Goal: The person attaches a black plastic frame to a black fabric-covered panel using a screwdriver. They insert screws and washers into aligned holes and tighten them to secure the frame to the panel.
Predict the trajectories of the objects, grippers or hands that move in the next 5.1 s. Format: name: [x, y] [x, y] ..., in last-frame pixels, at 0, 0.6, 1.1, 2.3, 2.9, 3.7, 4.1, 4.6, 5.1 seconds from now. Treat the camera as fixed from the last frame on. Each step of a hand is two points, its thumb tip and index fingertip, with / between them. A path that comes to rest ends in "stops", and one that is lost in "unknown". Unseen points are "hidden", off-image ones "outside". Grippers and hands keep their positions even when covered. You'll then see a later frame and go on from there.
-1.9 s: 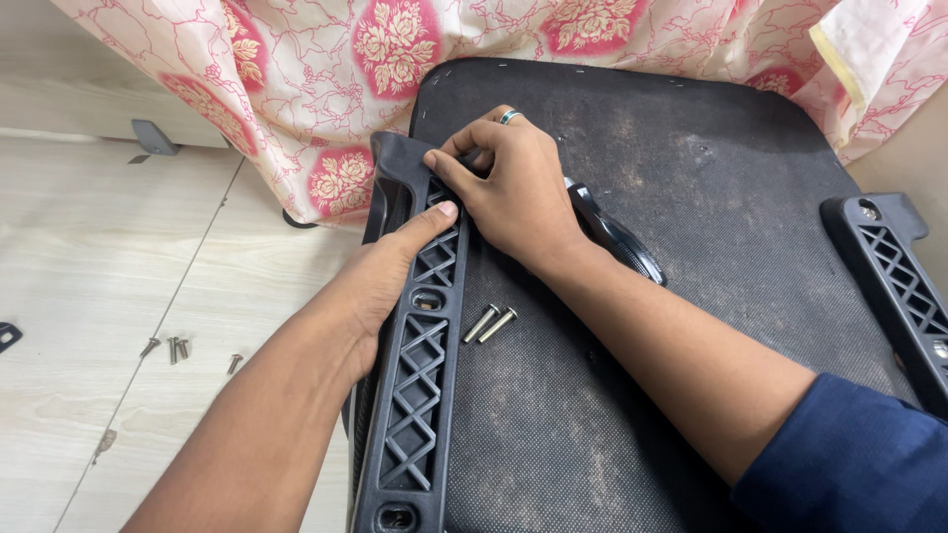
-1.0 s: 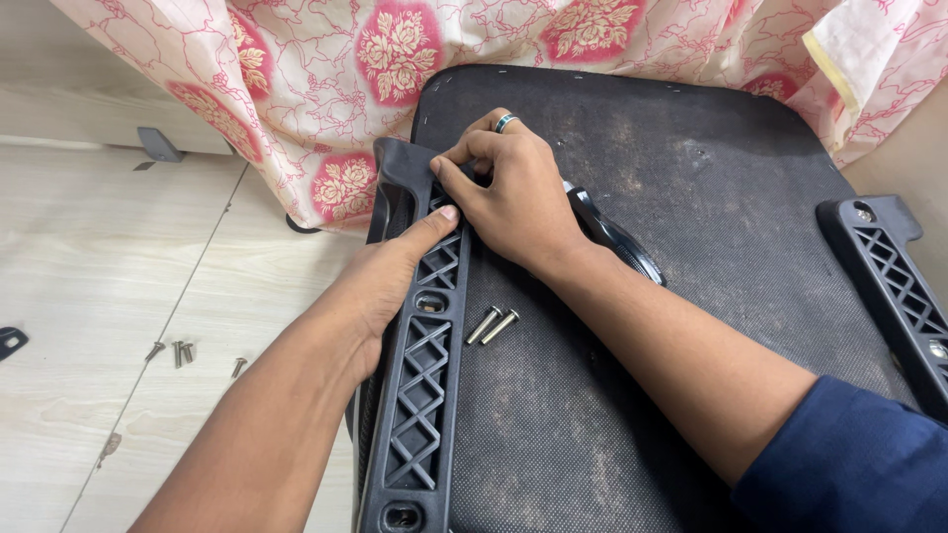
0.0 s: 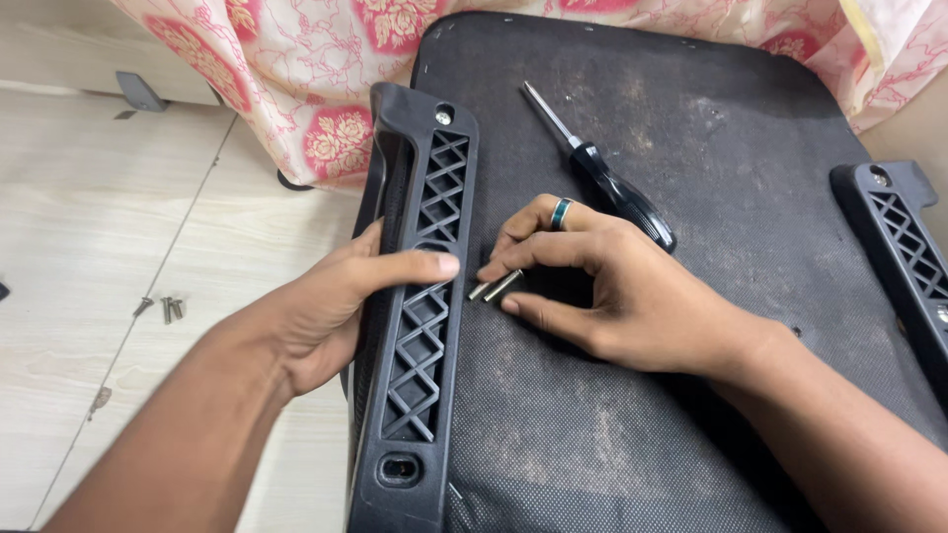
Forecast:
silver bolt: [481, 287] [493, 274] [497, 284] [462, 234] [443, 263] [439, 271] stops
left hand: [439, 271]/[444, 240] [437, 326]/[429, 219] [434, 316]/[441, 295] [464, 292]/[410, 208] [460, 305]/[412, 214] [458, 301]/[405, 223] [456, 304]/[416, 220] [454, 303]/[411, 222] [451, 306]/[406, 220]
right hand: [510, 310]/[487, 287] [521, 288]/[498, 248] [526, 296]/[498, 260] [484, 239]/[472, 195] [457, 266]/[438, 245] [454, 279]/[428, 261] [444, 283]/[448, 256] [427, 289]/[437, 252] [436, 294]/[427, 258]

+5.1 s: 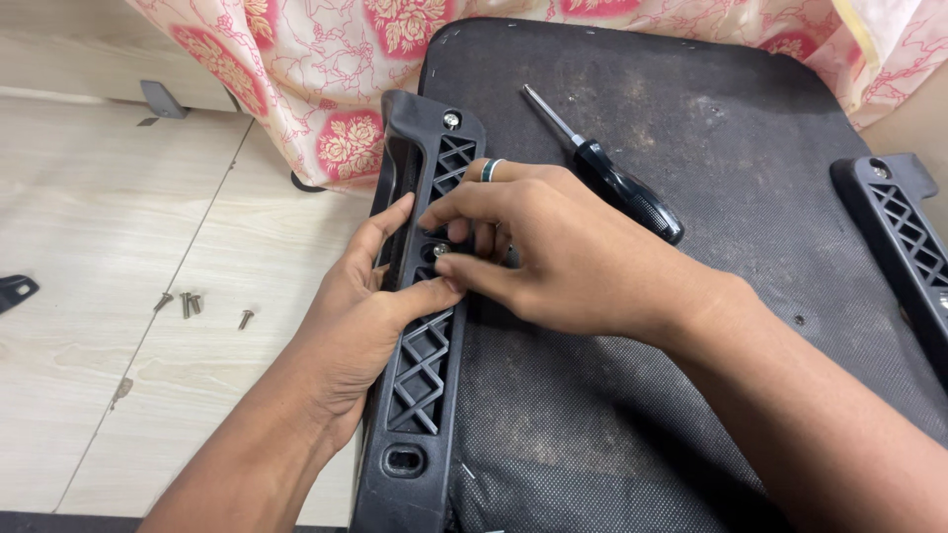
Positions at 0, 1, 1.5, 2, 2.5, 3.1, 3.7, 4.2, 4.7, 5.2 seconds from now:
right hand: [445, 268]/[436, 234] [446, 251]/[430, 235] [448, 251]/[430, 233] [441, 247]/[454, 226] [424, 255]/[446, 224] [440, 253]/[444, 232] [442, 255]/[444, 234] [443, 258]/[446, 237] [437, 257]/[435, 225] [447, 255]/[435, 235]

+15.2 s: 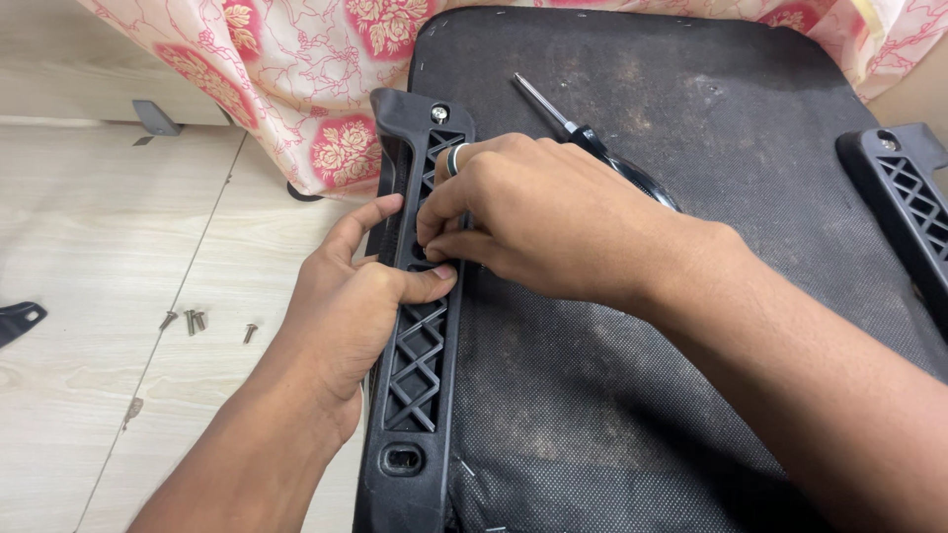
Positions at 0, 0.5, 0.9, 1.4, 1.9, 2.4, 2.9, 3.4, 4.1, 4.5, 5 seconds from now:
black plastic lattice armrest frame: [422, 268] [426, 267] [425, 266] [429, 263] [430, 264] [439, 277] [441, 279] [441, 276] [440, 269] [437, 276] [428, 281]
silver bolt: [483, 263] [483, 263] [483, 263] [498, 242] [494, 245] [509, 227] [471, 258] [476, 256] [485, 259] [470, 372] [423, 453]
left hand: [450, 281]/[401, 207] [448, 280]/[403, 210] [448, 275]/[403, 211] [455, 267]/[415, 242] [426, 269]/[448, 287] [439, 303]/[455, 338] [451, 295]/[465, 341] [453, 292]/[462, 345] [456, 288]/[464, 332] [444, 282]/[469, 322] [443, 301]/[477, 308]
right hand: [443, 251]/[434, 240] [441, 247]/[432, 239] [465, 231]/[448, 208] [543, 245]/[503, 219] [488, 243]/[495, 220] [489, 239]/[489, 194] [473, 244]/[467, 222] [472, 235]/[465, 217] [484, 233]/[473, 212] [465, 315]/[452, 298] [427, 393]/[411, 363]

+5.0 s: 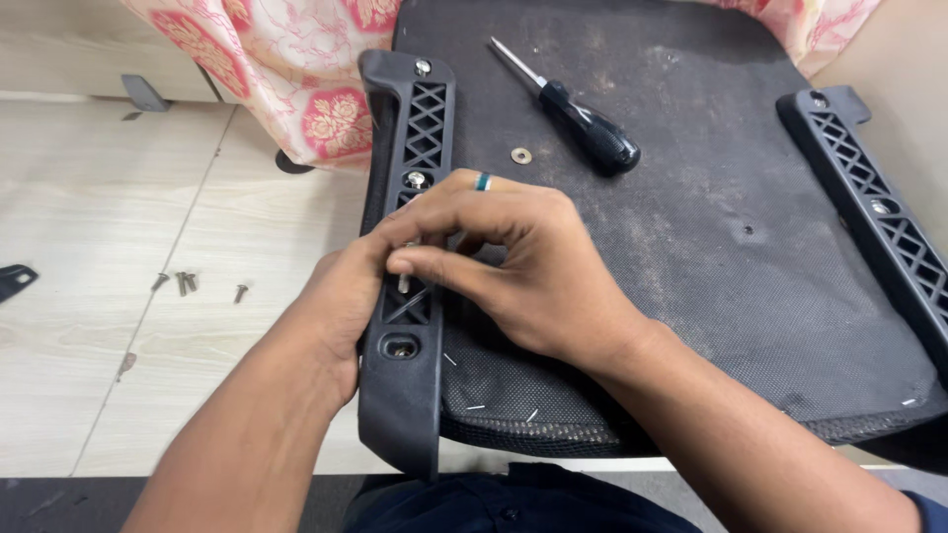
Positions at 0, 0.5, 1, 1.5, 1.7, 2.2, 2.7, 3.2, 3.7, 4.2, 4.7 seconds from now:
silver bolt: [404, 278] [421, 312] hidden hidden hidden [407, 336] stops
left hand: [426, 210]/[459, 230] [431, 194]/[463, 230] [439, 202]/[457, 240] [439, 195]/[456, 239] [439, 195]/[458, 237] [432, 201]/[447, 241] [429, 203]/[446, 240] [429, 200]/[447, 244] [432, 200]/[438, 244] stops
right hand: [410, 265]/[395, 237] [424, 293]/[416, 271] [417, 360]/[407, 344] [426, 364]/[396, 343] [421, 373]/[408, 338] [420, 372]/[396, 339] [406, 368]/[398, 329] [412, 377]/[419, 334] [412, 367]/[414, 332] [403, 365]/[392, 329] [423, 357]/[393, 322]

